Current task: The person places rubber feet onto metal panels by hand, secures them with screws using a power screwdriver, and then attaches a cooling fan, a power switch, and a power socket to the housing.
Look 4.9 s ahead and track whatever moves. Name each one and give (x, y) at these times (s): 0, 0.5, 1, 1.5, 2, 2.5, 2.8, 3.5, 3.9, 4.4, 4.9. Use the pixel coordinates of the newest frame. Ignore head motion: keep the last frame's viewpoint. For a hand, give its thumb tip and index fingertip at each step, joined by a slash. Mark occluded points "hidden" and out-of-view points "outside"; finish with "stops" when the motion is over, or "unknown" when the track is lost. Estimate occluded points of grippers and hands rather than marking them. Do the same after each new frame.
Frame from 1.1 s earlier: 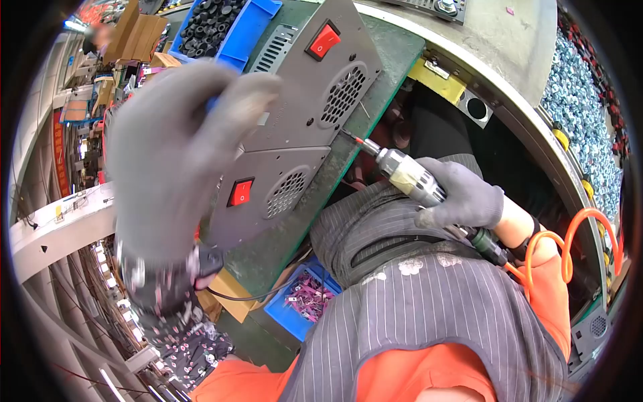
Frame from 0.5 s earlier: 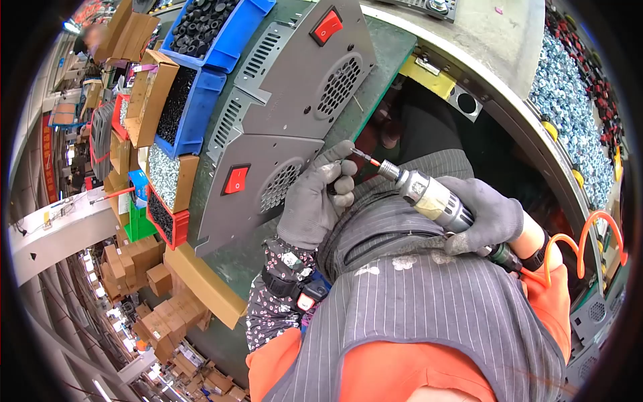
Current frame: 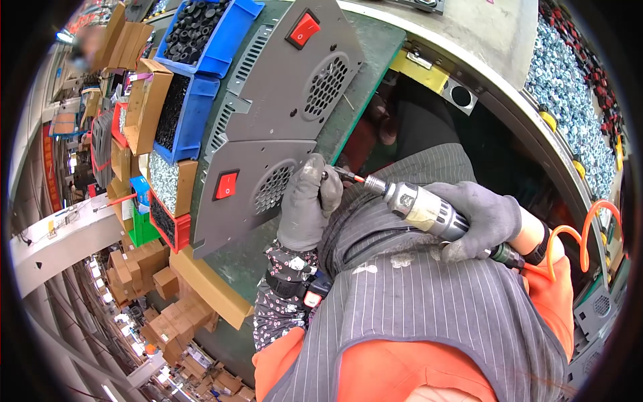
power screwdriver: (424, 209) (432, 206) (435, 188) (431, 123) (432, 122) (408, 156) (408, 161) (323, 231) (319, 238) (329, 222) (412, 167)
gray metal housing with red switch: (291, 78) (291, 78) (291, 78) (306, 64) (293, 64) (315, 73) (339, 29) (314, 41) stops
gray metal housing with red switch: (244, 189) (244, 189) (244, 189) (244, 189) (244, 189) (261, 179) (264, 107) (258, 135) stops
black cooling fan: hidden hidden hidden hidden hidden hidden hidden (254, 130) (254, 130) (250, 132) (203, 132)
left hand: (314, 161)/(330, 185) (331, 142)/(350, 168) (361, 153)/(368, 180) (291, 84)/(264, 91) (171, 81)/(190, 113) (277, 218)/(277, 207) (271, 171)/(279, 174) (242, 213)/(252, 196) (242, 215)/(261, 207) (237, 147)/(234, 128) (209, 125)/(220, 122)
right hand: (446, 259)/(416, 202) (452, 250)/(424, 203) (456, 234)/(430, 186) (444, 161)/(427, 126) (443, 162)/(429, 127) (414, 194)/(403, 150) (417, 205)/(404, 159) (344, 265)/(305, 219) (337, 284)/(317, 236) (337, 327)/(327, 228) (418, 230)/(410, 161)

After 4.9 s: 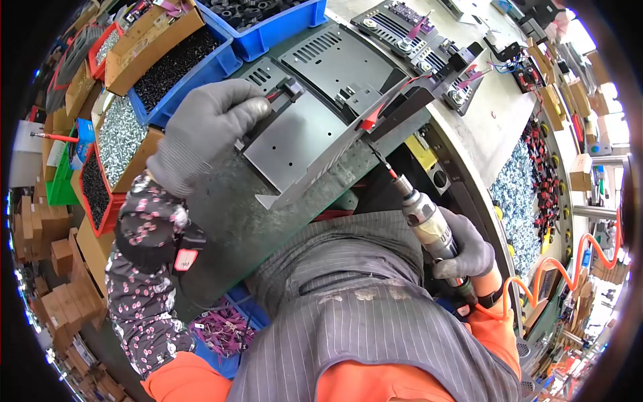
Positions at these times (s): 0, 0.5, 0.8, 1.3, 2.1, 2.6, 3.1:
power screwdriver: (430, 229) (431, 209) (439, 214) (438, 208) (332, 265) (339, 273) (389, 288)
gray metal housing with red switch: (311, 151) (323, 150) (327, 152) (329, 157) (299, 136) stops
black cooling fan: (269, 111) (312, 155) (316, 147) (318, 147) (298, 170) (298, 170) hidden
left hand: (266, 106)/(268, 110) (317, 131)/(320, 149) (320, 127)/(323, 143) (335, 132)/(332, 147) (222, 214)/(249, 207) (233, 222)/(268, 213) (288, 236)/(282, 215)
right hand: (434, 277)/(419, 223) (435, 262)/(420, 205) (443, 254)/(428, 213) (440, 252)/(424, 196) (350, 312)/(324, 263) (357, 315)/(328, 266) (408, 329)/(375, 282)

